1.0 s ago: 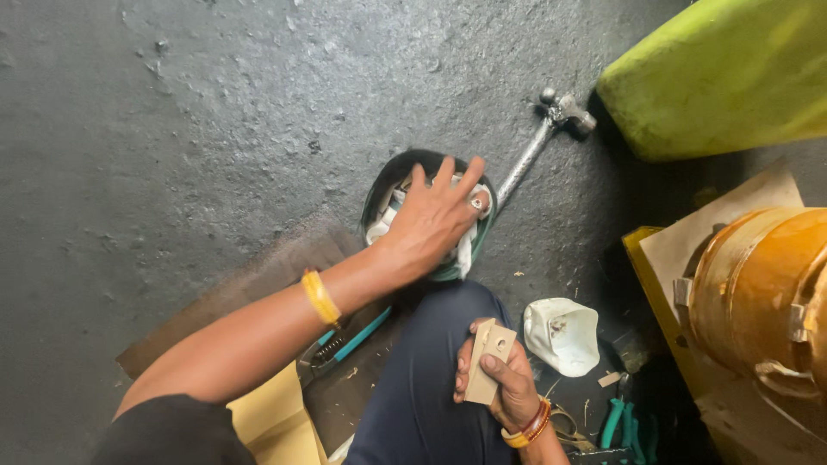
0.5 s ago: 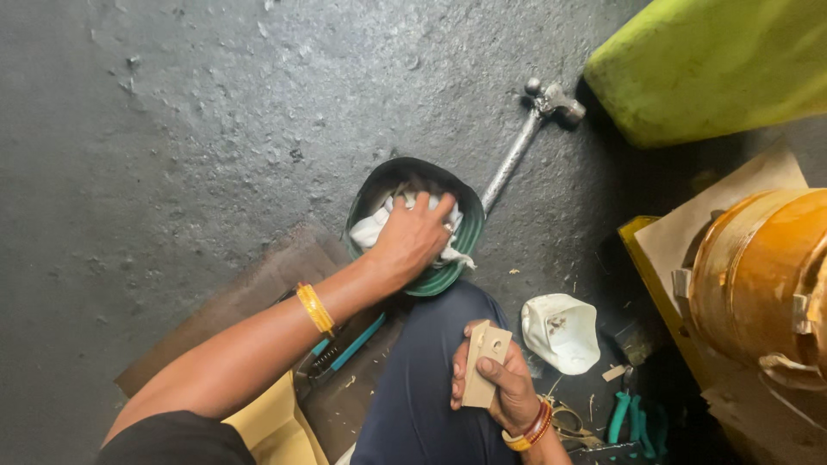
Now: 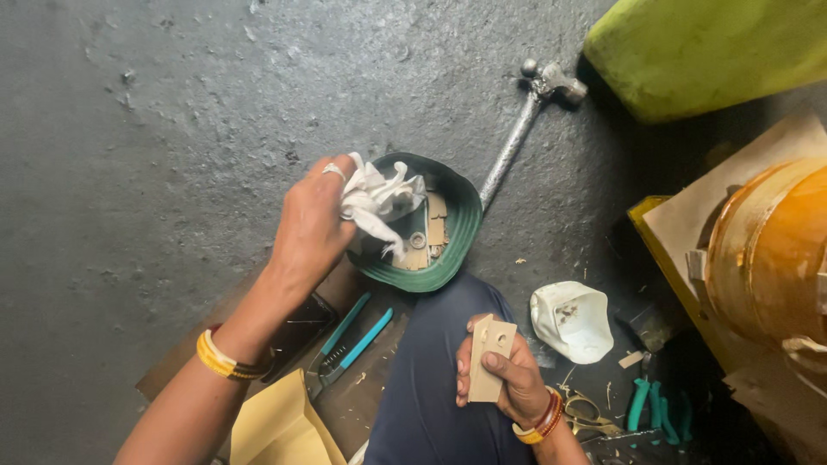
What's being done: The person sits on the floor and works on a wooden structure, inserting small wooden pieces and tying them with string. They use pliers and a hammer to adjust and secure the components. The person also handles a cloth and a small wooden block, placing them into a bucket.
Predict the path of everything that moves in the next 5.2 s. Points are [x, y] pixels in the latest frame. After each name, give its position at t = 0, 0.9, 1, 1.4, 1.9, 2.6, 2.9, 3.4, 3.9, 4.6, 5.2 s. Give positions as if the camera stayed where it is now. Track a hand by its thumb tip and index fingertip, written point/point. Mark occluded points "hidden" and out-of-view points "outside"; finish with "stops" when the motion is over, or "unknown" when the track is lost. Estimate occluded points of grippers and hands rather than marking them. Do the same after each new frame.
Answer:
crumpled white cloth: [377, 200] [414, 212] [407, 225] stops
flat tan wooden pieces with holes: [490, 360] [483, 342] [480, 340] [461, 345] [519, 406] outside outside outside hidden hidden hidden
left hand: [356, 203]/[356, 171] [388, 217]/[416, 177] [396, 240]/[414, 194] [452, 360]/[451, 333] [486, 360]/[499, 338] outside outside outside outside outside outside
right hand: [487, 354]/[470, 329] [497, 351]/[477, 280] [489, 355]/[478, 286] [466, 381]/[459, 335] outside/[550, 428] outside outside outside outside outside outside

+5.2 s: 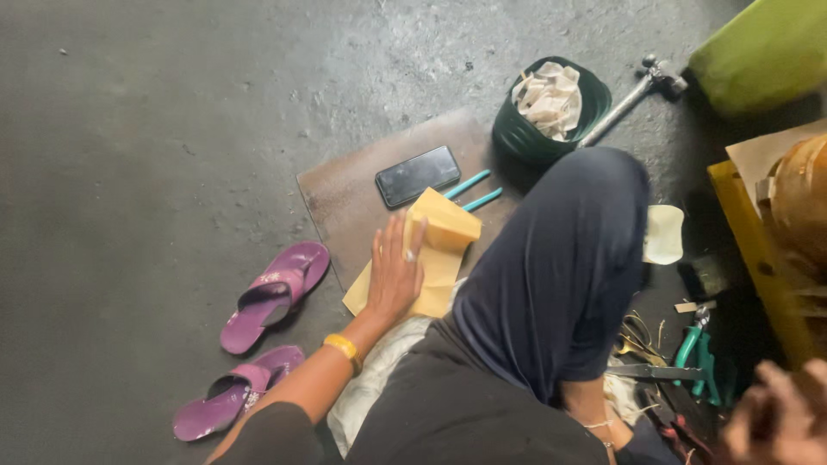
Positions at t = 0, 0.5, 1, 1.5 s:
left hand: [421, 263]/[432, 226] [443, 338]/[461, 304] [462, 356]/[483, 331] [321, 366]/[266, 398]
right hand: [736, 397]/[753, 368] [608, 67]/[567, 31] [575, 337]/[538, 299] outside/[629, 464]

